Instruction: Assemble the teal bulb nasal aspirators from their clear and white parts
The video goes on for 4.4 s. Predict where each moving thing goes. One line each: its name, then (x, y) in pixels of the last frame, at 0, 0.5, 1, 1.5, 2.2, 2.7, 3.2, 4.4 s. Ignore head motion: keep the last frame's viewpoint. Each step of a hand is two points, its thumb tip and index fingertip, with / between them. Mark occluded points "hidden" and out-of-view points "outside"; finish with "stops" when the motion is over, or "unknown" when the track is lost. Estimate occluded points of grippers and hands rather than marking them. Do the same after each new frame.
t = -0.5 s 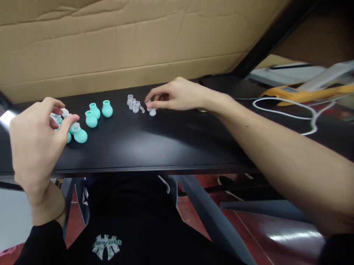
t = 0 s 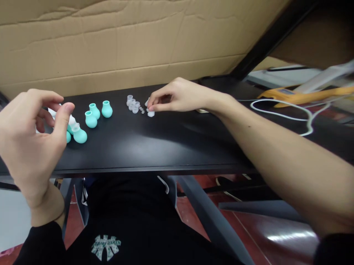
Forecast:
white pointed nozzle tip: (151, 112) (139, 126) (133, 126) (126, 127) (128, 129) (128, 128) (126, 122) (127, 120)
left hand: (69, 108)/(64, 107) (127, 130)/(140, 122) (124, 126)/(124, 131) (114, 127)/(117, 134) (119, 127)/(115, 138) (123, 127)/(114, 138) (120, 124)/(115, 133) (121, 122)/(115, 131)
right hand: (149, 111)/(150, 113) (141, 123)/(137, 119) (136, 108)/(135, 110) (145, 109)/(143, 113) (145, 111)/(143, 112) (149, 98)/(149, 100) (132, 122)/(138, 115) (132, 126)/(132, 120)

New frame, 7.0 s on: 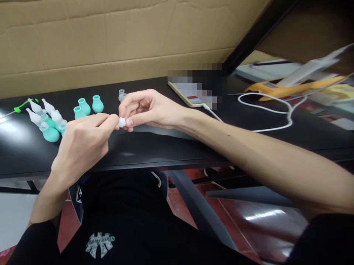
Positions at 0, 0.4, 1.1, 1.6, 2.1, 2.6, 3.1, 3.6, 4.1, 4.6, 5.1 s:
white pointed nozzle tip: (122, 122) (122, 124) (124, 125) (124, 126) (123, 125) (117, 120) (115, 114) (116, 114) (117, 114) (116, 116) (118, 121)
left hand: (108, 121)/(106, 135) (104, 124)/(106, 135) (108, 124)/(109, 135) (106, 125)/(110, 135) (103, 125)/(107, 135) (101, 122)/(104, 133) (106, 116)/(102, 128) (111, 116)/(104, 128) (111, 117)/(105, 128) (111, 118)/(103, 130) (107, 122)/(105, 134)
right hand: (124, 130)/(122, 119) (124, 131)/(123, 121) (123, 133)/(124, 123) (124, 134)/(123, 124) (123, 132)/(121, 124) (118, 129)/(122, 119) (115, 118)/(119, 116) (114, 115)/(119, 115) (114, 117)/(120, 116) (115, 118)/(117, 117) (119, 124)/(120, 119)

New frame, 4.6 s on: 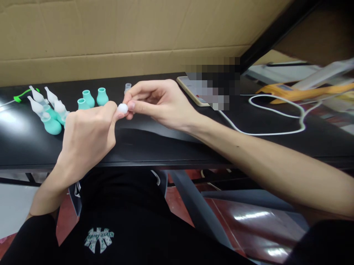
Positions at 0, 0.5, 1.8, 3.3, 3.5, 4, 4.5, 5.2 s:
white pointed nozzle tip: (123, 109) (125, 114) (132, 119) (115, 105) (114, 104) (114, 103) (118, 115) (122, 124)
clear plastic connector collar: hidden hidden hidden (133, 97) (133, 97) (133, 99) (122, 127) (121, 131)
left hand: (117, 111)/(107, 124) (112, 116)/(110, 129) (115, 121)/(114, 133) (109, 109)/(103, 124) (109, 105)/(99, 124) (108, 105)/(104, 114) (108, 115)/(110, 117) (107, 119)/(118, 124)
right hand: (123, 110)/(124, 110) (127, 118)/(126, 113) (134, 124)/(136, 115) (133, 87)/(136, 87) (134, 92)/(133, 93) (135, 99)/(129, 95) (124, 130)/(110, 108) (123, 133)/(106, 113)

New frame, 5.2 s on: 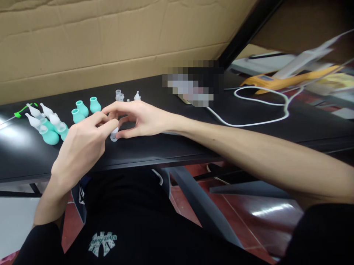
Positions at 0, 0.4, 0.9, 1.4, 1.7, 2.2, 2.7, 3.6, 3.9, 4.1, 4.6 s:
white pointed nozzle tip: (114, 130) hidden hidden hidden hidden (110, 141) (109, 134) (106, 119) (105, 120) stops
clear plastic connector collar: (114, 137) (115, 139) hidden hidden hidden (117, 146) (121, 141) (113, 116) (115, 116) (119, 116) (109, 123)
left hand: (100, 126)/(112, 130) (101, 130)/(117, 132) (104, 133)/(117, 133) (106, 136)/(113, 142) (106, 132)/(108, 145) (92, 136)/(108, 136) (99, 139)/(100, 142) (104, 121)/(106, 117) (102, 122)/(111, 119) (104, 123)/(115, 119) (104, 123)/(107, 121)
right hand: (117, 138)/(98, 121) (115, 138)/(99, 124) (116, 138)/(99, 125) (118, 135)/(101, 127) (117, 134)/(108, 128) (114, 140)/(105, 130) (115, 128)/(110, 122) (111, 122)/(110, 119) (110, 115)/(115, 123) (115, 107)/(117, 124) (130, 95)/(127, 99)

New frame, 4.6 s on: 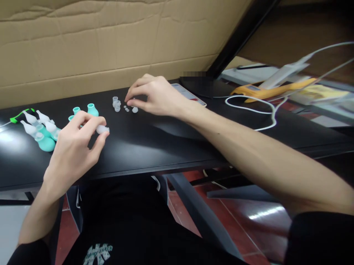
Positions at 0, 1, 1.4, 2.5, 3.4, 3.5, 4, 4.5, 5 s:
white pointed nozzle tip: (101, 130) (102, 139) (102, 139) (97, 136) (95, 130) (96, 131) (96, 132) (106, 137) (103, 135)
clear plastic connector collar: (106, 131) (106, 145) (107, 145) (105, 137) (107, 127) (108, 128) (109, 126) (113, 130) (113, 128)
left hand: (101, 130)/(104, 129) (101, 140)/(101, 147) (106, 143)/(95, 148) (107, 143)/(101, 145) (112, 130)/(105, 121) (113, 130)/(106, 122) (113, 130)/(102, 124) (116, 131)/(110, 128) (115, 131)/(109, 124)
right hand: (127, 102)/(124, 106) (128, 108)/(129, 112) (112, 138)/(114, 140) (109, 138)/(106, 138) (111, 137)/(104, 126) (112, 138)/(105, 129) (111, 135)/(107, 123) (114, 123)/(117, 129) (112, 119)/(115, 121)

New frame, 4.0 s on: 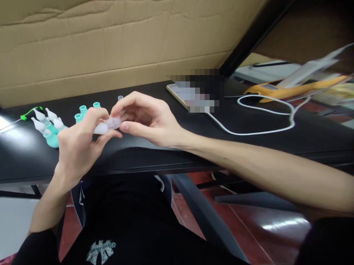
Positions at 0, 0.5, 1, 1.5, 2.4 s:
white pointed nozzle tip: (101, 129) (111, 134) (108, 132) (111, 133) (105, 131)
clear plastic connector collar: (114, 123) (118, 127) (118, 125) (120, 128) (118, 124)
left hand: (118, 127)/(107, 121) (121, 128)/(115, 125) (120, 128)/(114, 121) (120, 128)/(115, 124) (118, 125)/(108, 122)
right hand: (116, 132)/(112, 120) (119, 121)/(122, 127) (118, 116)/(120, 119) (121, 122)/(125, 129) (116, 135)/(111, 125)

